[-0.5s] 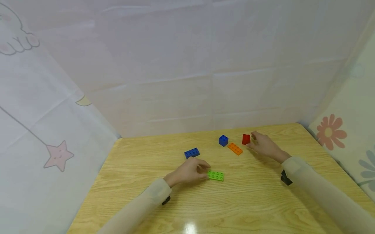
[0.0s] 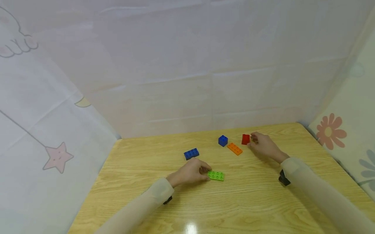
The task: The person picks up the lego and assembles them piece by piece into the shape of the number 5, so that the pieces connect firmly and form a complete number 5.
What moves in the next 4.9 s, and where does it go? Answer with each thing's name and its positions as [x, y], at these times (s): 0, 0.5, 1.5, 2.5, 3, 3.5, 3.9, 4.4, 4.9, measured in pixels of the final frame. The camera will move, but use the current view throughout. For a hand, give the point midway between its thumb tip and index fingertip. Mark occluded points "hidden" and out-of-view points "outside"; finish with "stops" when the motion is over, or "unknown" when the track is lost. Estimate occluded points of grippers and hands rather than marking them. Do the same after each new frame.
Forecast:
red square lego brick: [246, 139] [246, 139] [239, 140] [227, 157] [221, 166] [220, 171] stops
right hand: [244, 139] [243, 138] [236, 141] [224, 158] [218, 166] [216, 171] stops

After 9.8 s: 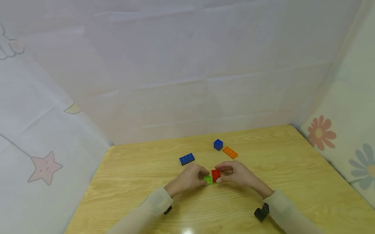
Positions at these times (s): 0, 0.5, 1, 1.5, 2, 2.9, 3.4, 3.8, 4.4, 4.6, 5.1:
long blue lego brick: [187, 159] [187, 159] [187, 159] [187, 159] [188, 159] [187, 159] [190, 156] [193, 156] [202, 161] [205, 163] [212, 170]
left hand: [205, 180] [197, 169] [185, 160] [181, 159] [183, 160] [182, 161] [184, 156] [187, 156] [196, 161] [199, 162] [205, 169]

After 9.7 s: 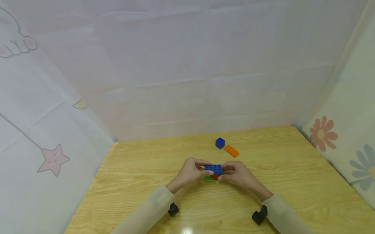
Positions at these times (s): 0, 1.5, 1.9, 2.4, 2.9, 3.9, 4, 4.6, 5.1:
right hand: [213, 174] [217, 170] [222, 159] [224, 148] [219, 141] [217, 142] stops

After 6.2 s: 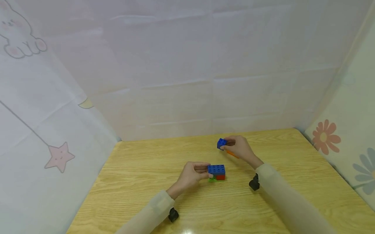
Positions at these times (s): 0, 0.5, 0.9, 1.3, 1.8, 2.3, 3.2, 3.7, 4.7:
blue square lego brick: [221, 144] [219, 148] [217, 153] [215, 160] [213, 164] stops
right hand: [218, 144] [216, 148] [214, 153] [211, 159] [209, 163] stops

